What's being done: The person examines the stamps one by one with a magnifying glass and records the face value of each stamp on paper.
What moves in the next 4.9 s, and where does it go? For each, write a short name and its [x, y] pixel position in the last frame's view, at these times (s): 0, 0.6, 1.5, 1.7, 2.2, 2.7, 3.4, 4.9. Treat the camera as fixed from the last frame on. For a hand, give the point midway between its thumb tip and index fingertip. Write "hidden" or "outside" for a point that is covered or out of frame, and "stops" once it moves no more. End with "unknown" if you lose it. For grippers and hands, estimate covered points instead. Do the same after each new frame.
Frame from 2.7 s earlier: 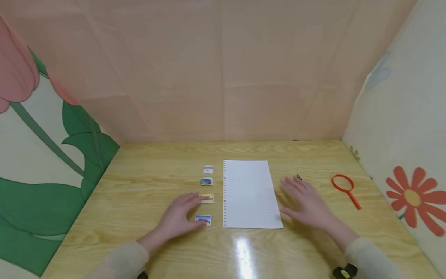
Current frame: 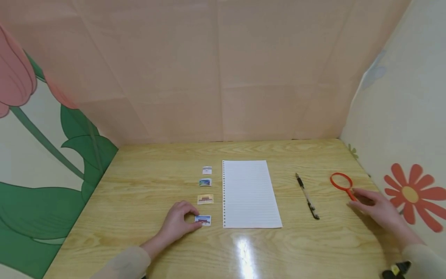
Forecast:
red magnifying glass: [346, 188] [346, 188] [343, 190] [340, 187] [304, 186] [264, 197] [223, 213] [211, 217]
right hand: [359, 195] [359, 193] [359, 194] [355, 192] [322, 191] [281, 201] [240, 213] [227, 216]

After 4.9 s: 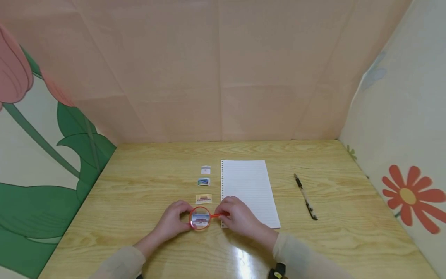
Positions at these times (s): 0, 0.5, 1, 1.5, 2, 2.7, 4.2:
red magnifying glass: [209, 217] [209, 217] [208, 217] [232, 206] [280, 194] [324, 192] [337, 190]
right hand: [225, 216] [224, 217] [224, 217] [249, 208] [297, 197] [341, 197] [353, 195]

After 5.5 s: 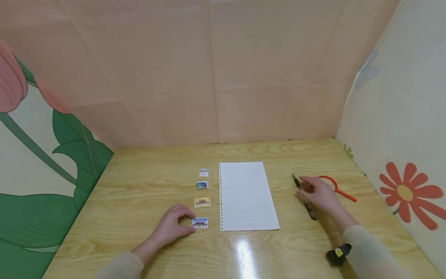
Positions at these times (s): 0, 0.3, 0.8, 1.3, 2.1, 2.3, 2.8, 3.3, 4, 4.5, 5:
black pen: [304, 197] [304, 197] [304, 197] [304, 198] [302, 197] [298, 196] [288, 193] [281, 185] [262, 170] [256, 167] [247, 168]
right hand: [306, 185] [306, 185] [305, 187] [305, 187] [302, 183] [299, 183] [291, 180] [277, 180] [258, 172] [250, 170] [243, 172]

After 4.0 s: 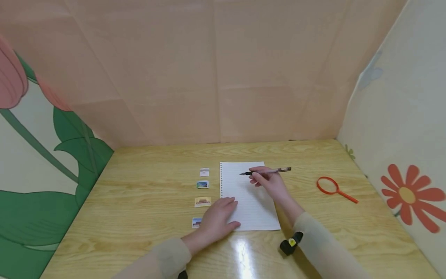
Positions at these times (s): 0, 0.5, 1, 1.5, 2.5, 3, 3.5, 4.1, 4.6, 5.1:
black pen: [266, 171] [258, 167] [250, 168] [248, 170] [245, 170] [244, 171] [243, 173] [248, 172] stops
right hand: [259, 172] [251, 170] [244, 172] [243, 173] [241, 175] [240, 175] [239, 180] [243, 176] [241, 179] [244, 180]

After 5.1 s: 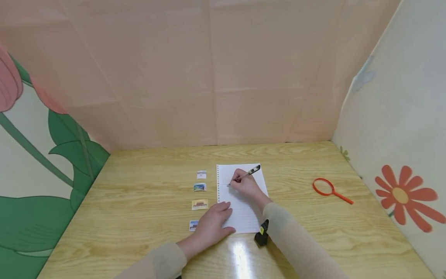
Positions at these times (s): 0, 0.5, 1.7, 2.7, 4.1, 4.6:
right hand: [241, 182] [241, 179] [245, 178] [247, 182] [248, 179] [249, 178]

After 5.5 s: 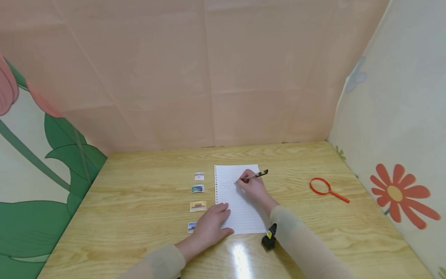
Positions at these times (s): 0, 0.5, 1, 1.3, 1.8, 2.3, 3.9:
black pen: [252, 177] [252, 178] [250, 181] [252, 180] [279, 183] [301, 189] [295, 197]
right hand: [248, 182] [247, 183] [246, 185] [246, 185] [270, 184] [294, 181] [296, 182]

